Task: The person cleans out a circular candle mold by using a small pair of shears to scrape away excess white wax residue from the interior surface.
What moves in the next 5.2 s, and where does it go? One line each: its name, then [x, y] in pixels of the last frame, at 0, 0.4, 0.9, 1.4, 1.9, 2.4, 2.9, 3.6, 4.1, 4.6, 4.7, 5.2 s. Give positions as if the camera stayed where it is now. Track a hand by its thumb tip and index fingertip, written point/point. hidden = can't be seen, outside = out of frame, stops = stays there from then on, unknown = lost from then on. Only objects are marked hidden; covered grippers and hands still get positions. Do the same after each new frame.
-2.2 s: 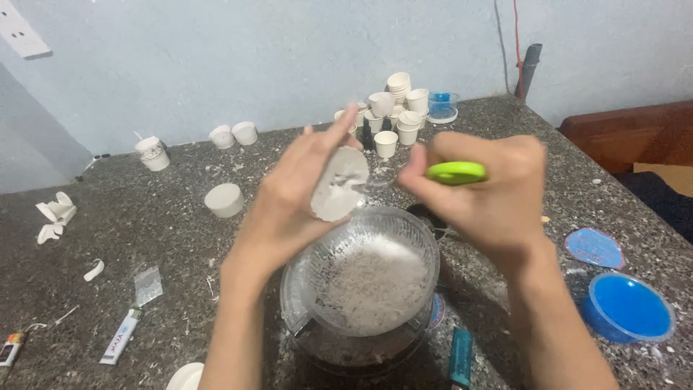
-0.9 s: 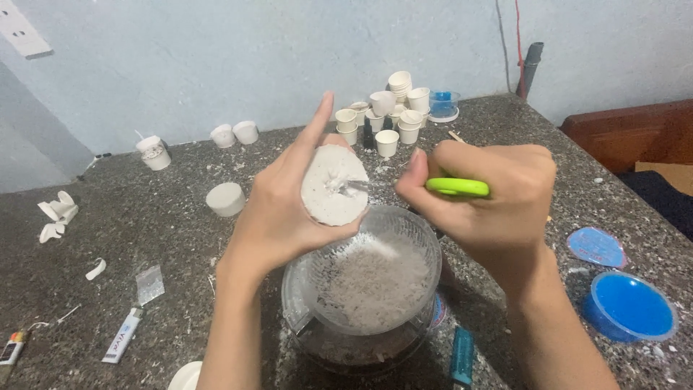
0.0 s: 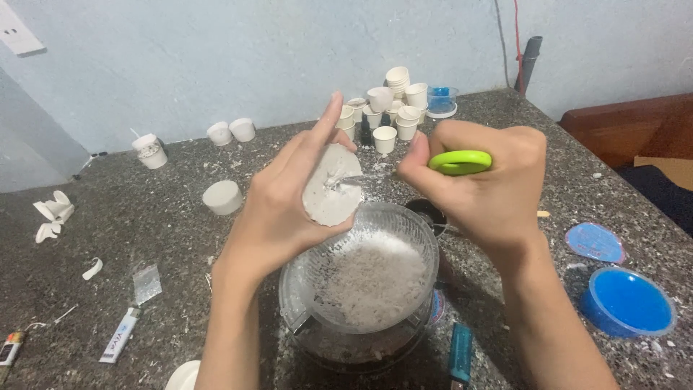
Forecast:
green-handled scissors: [434, 166] [445, 158] [441, 163] [434, 169] [438, 163] [448, 159] [453, 179] [443, 154] [446, 155] [466, 158] [467, 161] [460, 177]
left hand: [358, 222]/[333, 103] [358, 216]/[331, 104] [357, 218]/[330, 101] [355, 217]/[330, 100] [358, 213]/[327, 102] [364, 212]/[300, 101] [360, 214]/[324, 107] [368, 214]/[299, 93] [359, 203]/[311, 100] [365, 208]/[325, 102] [362, 208]/[321, 101] [368, 207]/[303, 86]
right hand: [417, 139]/[445, 190] [424, 132]/[455, 184] [423, 136]/[449, 188] [416, 142]/[442, 192] [419, 140]/[435, 190] [422, 141]/[435, 181] [436, 140]/[455, 193] [446, 106]/[457, 165] [457, 106]/[460, 163] [441, 123]/[462, 182] [443, 126]/[462, 182] [442, 137]/[448, 195]

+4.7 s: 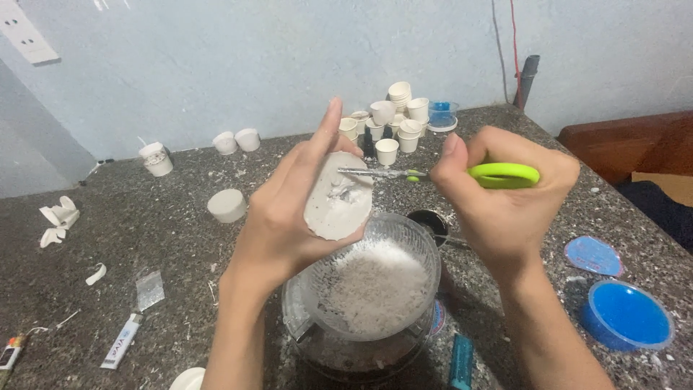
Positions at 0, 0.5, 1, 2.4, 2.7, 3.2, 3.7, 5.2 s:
round white wax block: [339, 195] [336, 191] [338, 194] [333, 190] [336, 191] [334, 194] [323, 187] [333, 192]
green-handled scissors: [468, 175] [461, 191] [461, 200] [429, 209] [434, 204] [432, 199] [407, 219] [425, 200]
left hand: [366, 219]/[331, 118] [372, 218]/[314, 104] [373, 217]/[320, 108] [362, 227]/[318, 103] [361, 229]/[321, 106] [359, 231]/[322, 107] [348, 235]/[314, 104] [362, 228]/[322, 110]
right hand: [445, 142]/[463, 196] [444, 153]/[450, 208] [449, 166]/[448, 209] [417, 172]/[435, 226] [424, 167]/[431, 219] [415, 166]/[437, 213] [392, 193]/[413, 244] [414, 166]/[424, 215]

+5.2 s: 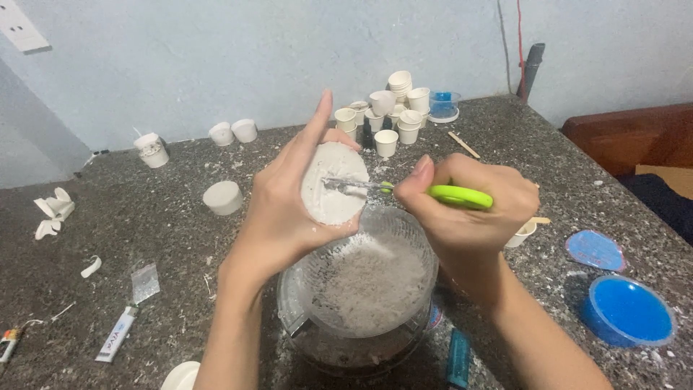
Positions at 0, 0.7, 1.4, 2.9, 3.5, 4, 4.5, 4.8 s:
round white wax block: [335, 183] [340, 182] [306, 177] [339, 210] [326, 215] [349, 203] [336, 204] [335, 193]
green-handled scissors: [430, 192] [429, 200] [409, 186] [432, 163] [372, 206] [387, 196] [365, 199] [369, 180]
left hand: [364, 221]/[323, 97] [367, 219]/[327, 90] [339, 215]/[288, 87] [321, 242]/[374, 168] [337, 263]/[328, 127] [275, 221]/[292, 150] [238, 248]/[316, 214] [273, 251]/[246, 168]
right hand: [419, 157]/[429, 207] [411, 167]/[422, 218] [393, 170]/[410, 213] [399, 162]/[417, 195] [352, 233]/[316, 183] [365, 223]/[361, 182] [344, 222]/[388, 220] [342, 212]/[344, 199]

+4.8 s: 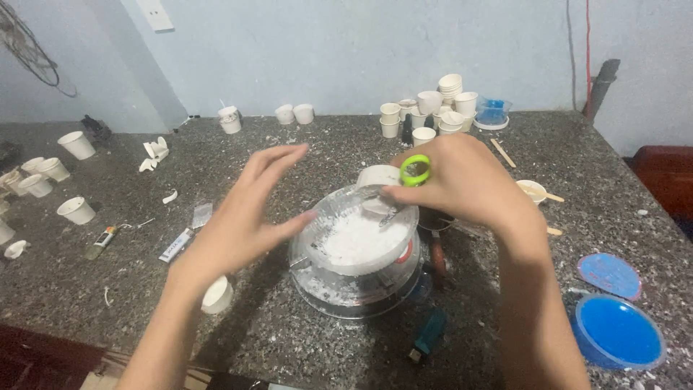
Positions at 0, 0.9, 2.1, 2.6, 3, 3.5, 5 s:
round white wax block: [379, 182] [396, 164] [379, 151] [376, 141] [380, 145] [386, 142] [372, 143]
green-handled scissors: [412, 175] [450, 144] [471, 165] [499, 164] [500, 161] [488, 162] [459, 166]
left hand: [317, 218]/[310, 147] [385, 197]/[406, 135] [386, 195]/[397, 109] [387, 191]/[386, 88] [397, 191]/[391, 103] [407, 191]/[399, 99] [385, 156]/[385, 102]
right hand: [382, 199]/[387, 189] [414, 146]/[416, 161] [435, 145]/[447, 178] [469, 130]/[478, 167] [471, 130]/[480, 166] [459, 132]/[470, 166] [438, 146]/[448, 187]

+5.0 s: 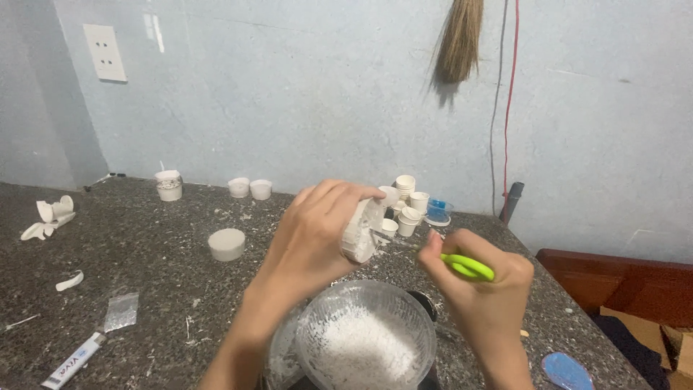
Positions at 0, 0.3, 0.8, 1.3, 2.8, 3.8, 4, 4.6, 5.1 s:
round white wax block: [362, 230] [369, 232] [372, 237] [374, 240] [363, 230] [352, 223] [350, 220] [359, 230] [349, 227]
green-handled scissors: [446, 259] [465, 257] [461, 266] [459, 275] [461, 261] [423, 267] [411, 270] [450, 260] [415, 273]
left hand: [370, 243]/[381, 196] [380, 272]/[381, 190] [390, 282]/[384, 198] [387, 277]/[390, 201] [380, 257]/[378, 195] [372, 239]/[365, 187] [374, 232]/[362, 185] [379, 260]/[373, 195] [369, 248]/[365, 191]
right hand: [427, 240]/[436, 278] [450, 233]/[453, 272] [441, 242]/[457, 283] [440, 248]/[456, 288] [447, 238]/[462, 284] [414, 244]/[426, 282] [406, 248]/[424, 291] [440, 234]/[442, 269] [415, 248]/[423, 294]

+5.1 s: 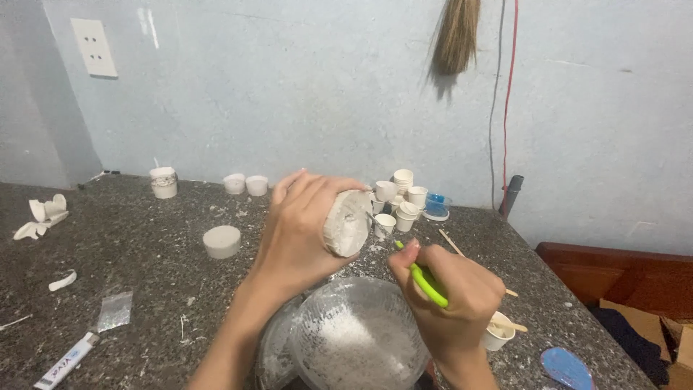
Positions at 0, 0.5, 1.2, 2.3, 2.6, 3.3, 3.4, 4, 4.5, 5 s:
round white wax block: [348, 223] [349, 223] [348, 223] [336, 214] [341, 216] [370, 236] [368, 233] [352, 225] [347, 220] [339, 214]
green-handled scissors: [415, 270] [409, 273] [404, 279] [383, 294] [419, 280] [461, 278] [457, 276] [430, 275] [414, 279] [399, 290]
left hand: [368, 245]/[363, 187] [369, 245]/[362, 186] [368, 240]/[363, 186] [352, 232]/[346, 177] [365, 243]/[353, 179] [391, 272]/[385, 194] [391, 266]/[382, 192] [378, 250]/[366, 186] [371, 244]/[358, 184] [361, 241]/[348, 178]
right hand: [415, 244]/[423, 290] [410, 246]/[421, 292] [407, 250]/[419, 301] [387, 268]/[400, 311] [413, 256]/[415, 288] [463, 243]/[458, 280] [461, 242]/[458, 286] [425, 244]/[432, 287] [416, 250]/[428, 298] [400, 262]/[416, 307]

